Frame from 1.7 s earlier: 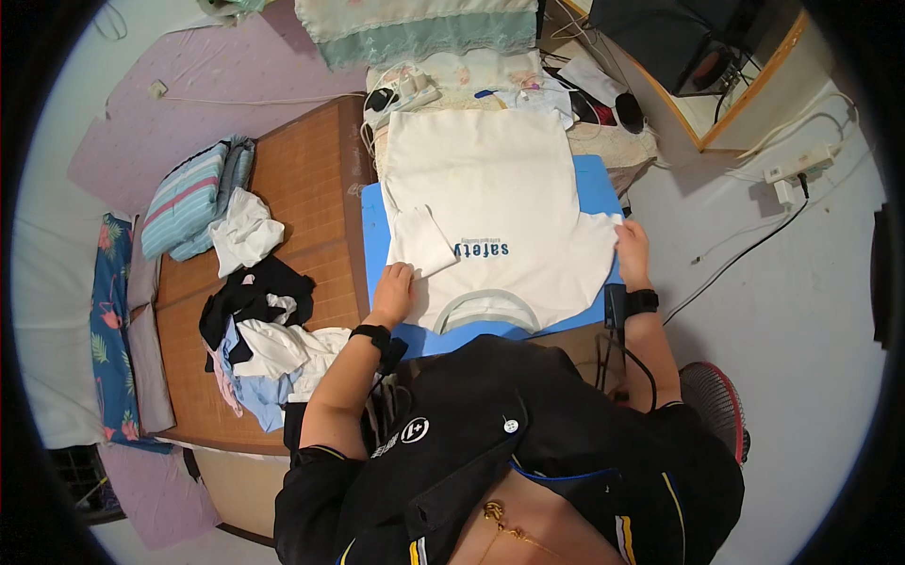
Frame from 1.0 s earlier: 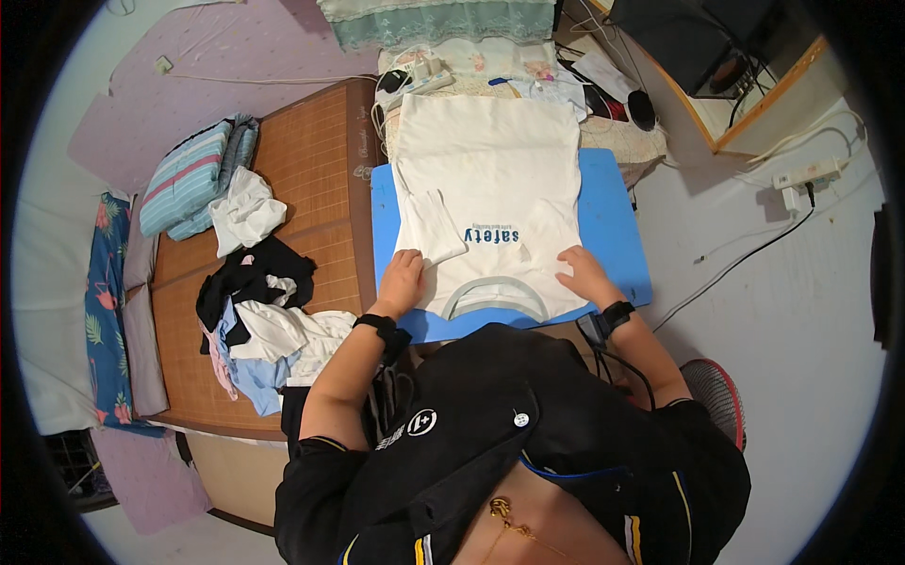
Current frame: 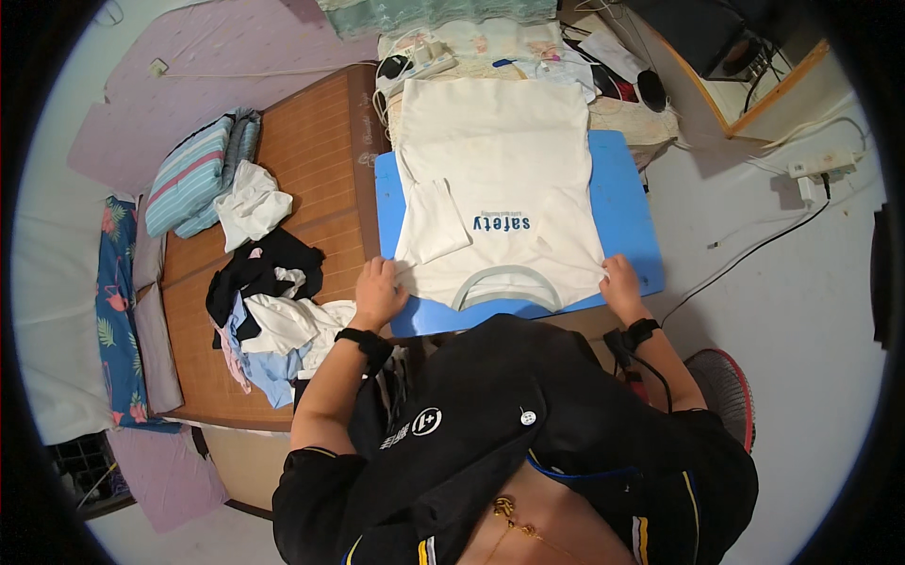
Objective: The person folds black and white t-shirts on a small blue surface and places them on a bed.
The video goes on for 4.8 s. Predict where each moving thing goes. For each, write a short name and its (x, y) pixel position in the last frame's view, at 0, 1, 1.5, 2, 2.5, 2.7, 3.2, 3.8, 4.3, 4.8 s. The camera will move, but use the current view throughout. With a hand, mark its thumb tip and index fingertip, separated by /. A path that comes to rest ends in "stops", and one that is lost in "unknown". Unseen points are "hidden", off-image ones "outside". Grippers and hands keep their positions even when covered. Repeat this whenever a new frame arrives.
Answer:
white t-shirt with blue safety print: (496, 192) (497, 189) (497, 190) (497, 191) (496, 190) (496, 190) (507, 236) (503, 207) (510, 244) (510, 240)
left hand: (399, 282)/(397, 266) (412, 284)/(416, 263) (394, 279)/(395, 263) (390, 275)/(390, 265) (408, 289)/(424, 264) (421, 280)/(426, 260) (430, 303)/(431, 309) (405, 193)/(409, 208) (426, 275)/(422, 284) (419, 211)/(422, 217)
right hand: (608, 277)/(605, 266) (601, 288)/(594, 271) (603, 288)/(594, 270) (602, 283)/(599, 277) (596, 277)/(589, 265) (594, 267)/(590, 258) (600, 292)/(600, 297) (595, 197)/(592, 209) (601, 251)/(611, 255) (597, 204)/(598, 209)

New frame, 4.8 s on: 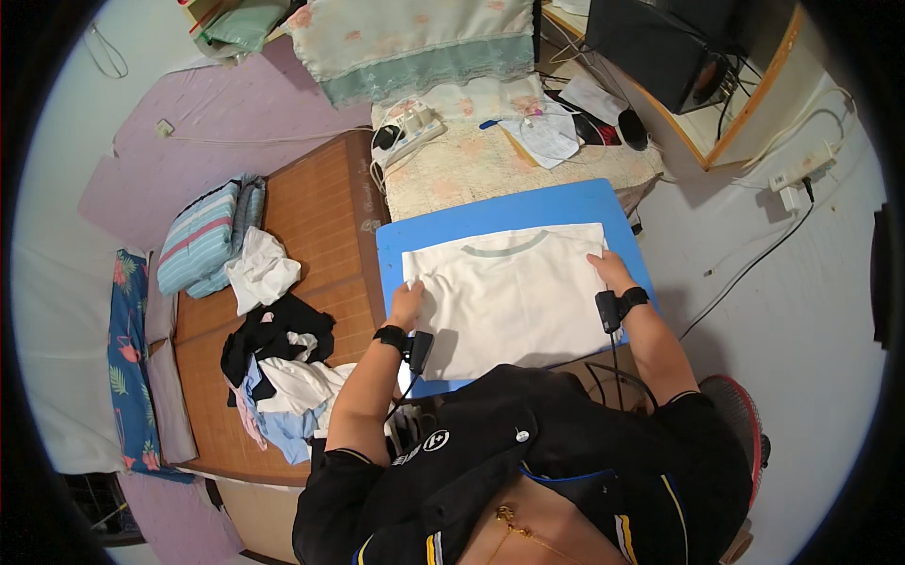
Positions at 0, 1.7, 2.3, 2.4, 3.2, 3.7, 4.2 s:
white t-shirt with blue safety print: (506, 299) (513, 307) (506, 308) (506, 308) (495, 273) stops
left hand: (418, 280)/(421, 285) (436, 262)/(421, 263) (457, 335)/(446, 297) (454, 353)/(435, 316) (407, 325)/(399, 327) (396, 327)/(397, 330) (397, 324)/(400, 329)
right hand: (586, 253)/(587, 257) (591, 274)/(607, 272) (594, 276)/(605, 277) (592, 276)/(604, 275) (588, 302)/(599, 308) (591, 314)/(593, 316) (604, 316)/(606, 315)

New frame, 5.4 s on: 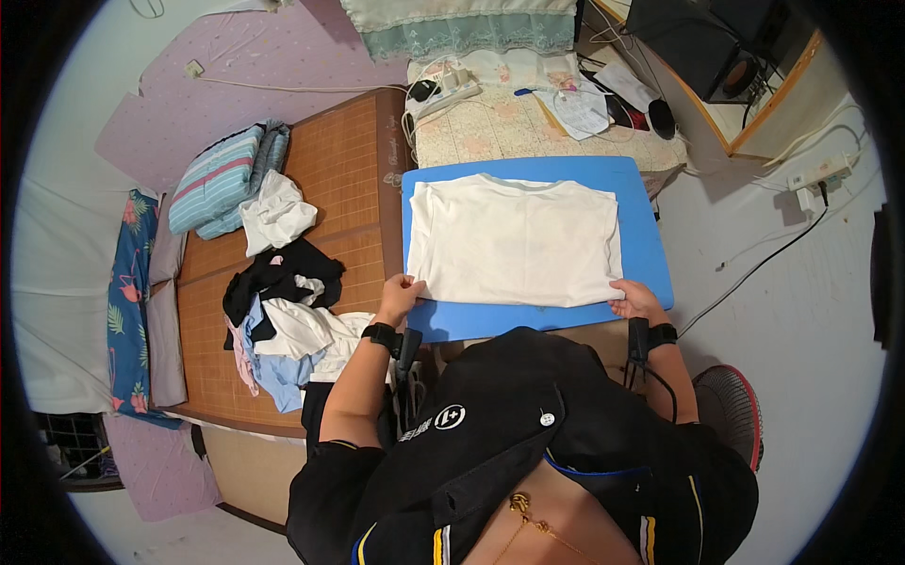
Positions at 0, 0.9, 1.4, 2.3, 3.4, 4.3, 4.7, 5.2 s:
white t-shirt with blue safety print: (515, 242) (519, 248) (517, 247) (467, 240) (458, 250) stops
left hand: (423, 284)/(417, 287) (419, 294)/(414, 297) (413, 290)/(408, 288) (426, 286)/(434, 292) (411, 290)/(407, 300) (402, 291)/(407, 301) (403, 294)/(401, 301) (413, 294)/(419, 288)
right hand: (611, 285)/(610, 287) (620, 291)/(618, 295) (619, 283)/(617, 284) (444, 301)/(437, 283) (507, 313)/(517, 294) (511, 306)/(518, 293) (513, 301)/(518, 289) (521, 289)/(513, 279)

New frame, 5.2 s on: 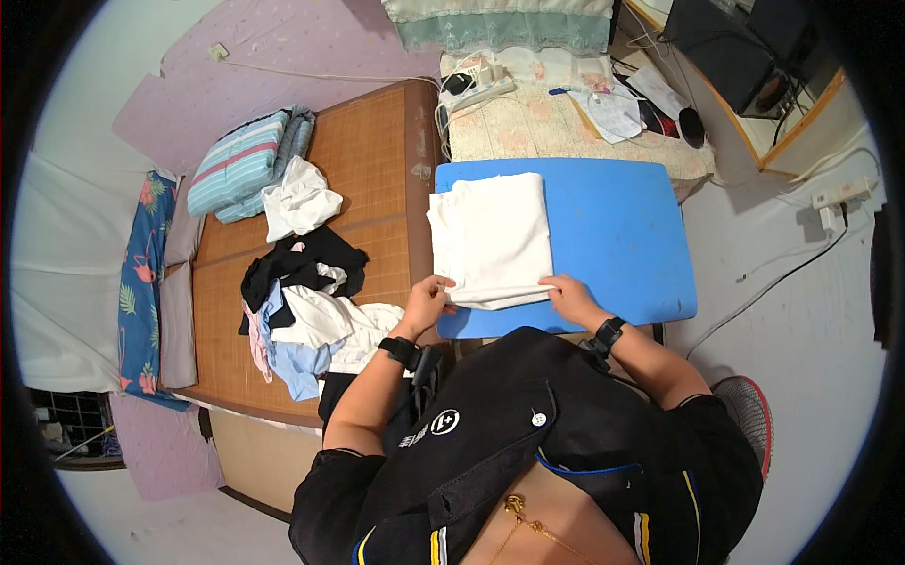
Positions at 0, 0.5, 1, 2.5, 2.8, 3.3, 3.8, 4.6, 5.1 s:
white t-shirt with blue safety print: (491, 240) (532, 204) (564, 158) (531, 252) (528, 256) (520, 265) (502, 282) (372, 420) (379, 415)
left hand: (444, 288)/(450, 281) (443, 157)/(460, 154) (486, 175)/(498, 173) (494, 225)/(484, 226) (494, 228)/(484, 234) (455, 266)/(437, 273) (465, 298)/(454, 303) (359, 460)/(350, 468) unknown
right hand: (552, 288)/(543, 278) (629, 135)/(615, 127) (640, 202)/(635, 194) (528, 188)/(529, 182) (533, 196)/(537, 191) (546, 227)/(552, 216) (531, 242)/(530, 232) (374, 378)/(360, 362) (405, 398)/(380, 384)

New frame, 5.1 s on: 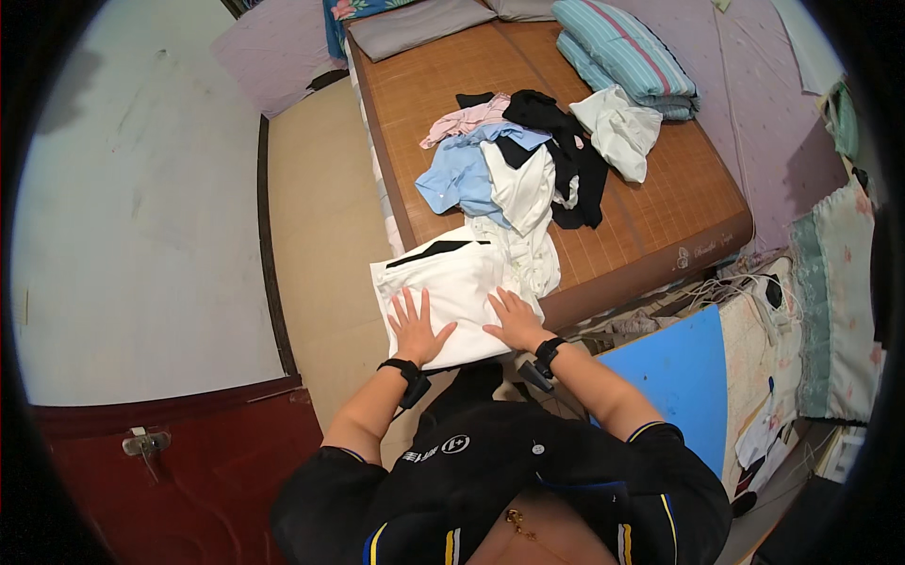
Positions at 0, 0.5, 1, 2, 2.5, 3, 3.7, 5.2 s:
white t-shirt with blue safety print: (455, 302) (477, 309) stops
white t-shirt with small star design: (522, 188) (522, 188) (528, 185) (569, 191) (692, 301) (690, 448) (655, 434) (638, 442)
right hand: (486, 328)/(492, 295) (490, 325)/(492, 295) (555, 265)/(552, 271) (588, 233)/(602, 209) (763, 306)/(762, 280) (730, 526)/(738, 506) (665, 482)/(674, 485) (659, 504)/(669, 508)

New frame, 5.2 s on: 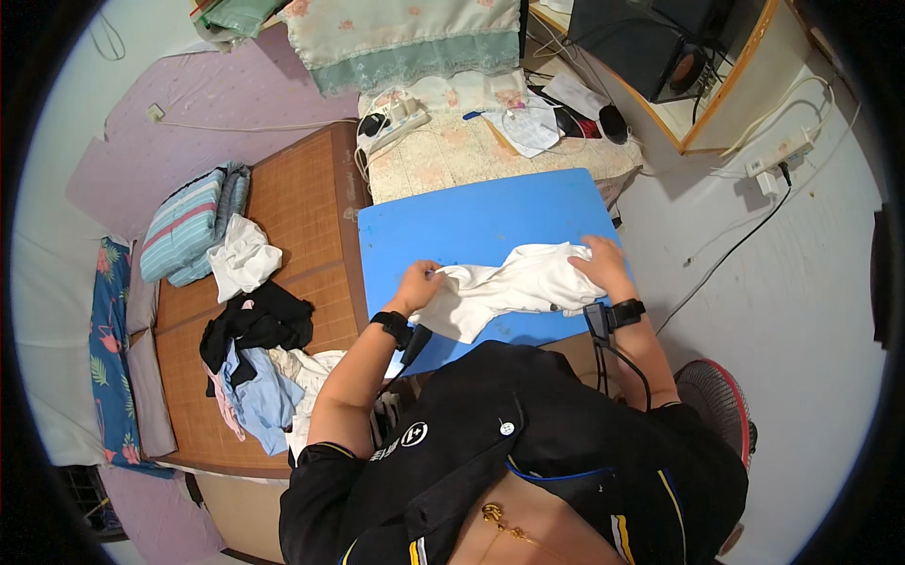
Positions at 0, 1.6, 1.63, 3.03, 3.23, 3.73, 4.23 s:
white t-shirt with small star design: (506, 287) (481, 191) (479, 202) (488, 243) stops
left hand: (442, 273)/(439, 271) (374, 252)/(368, 251) (383, 273)/(378, 271) (347, 287)/(356, 287) (343, 288)/(351, 288) (467, 313)/(472, 303) (420, 326)/(423, 304)
right hand: (575, 260)/(586, 243) (615, 225)/(609, 217) (603, 247)/(598, 241) (629, 271)/(627, 280) (627, 248)/(624, 251) (541, 303)/(533, 290) (578, 312)/(575, 297)

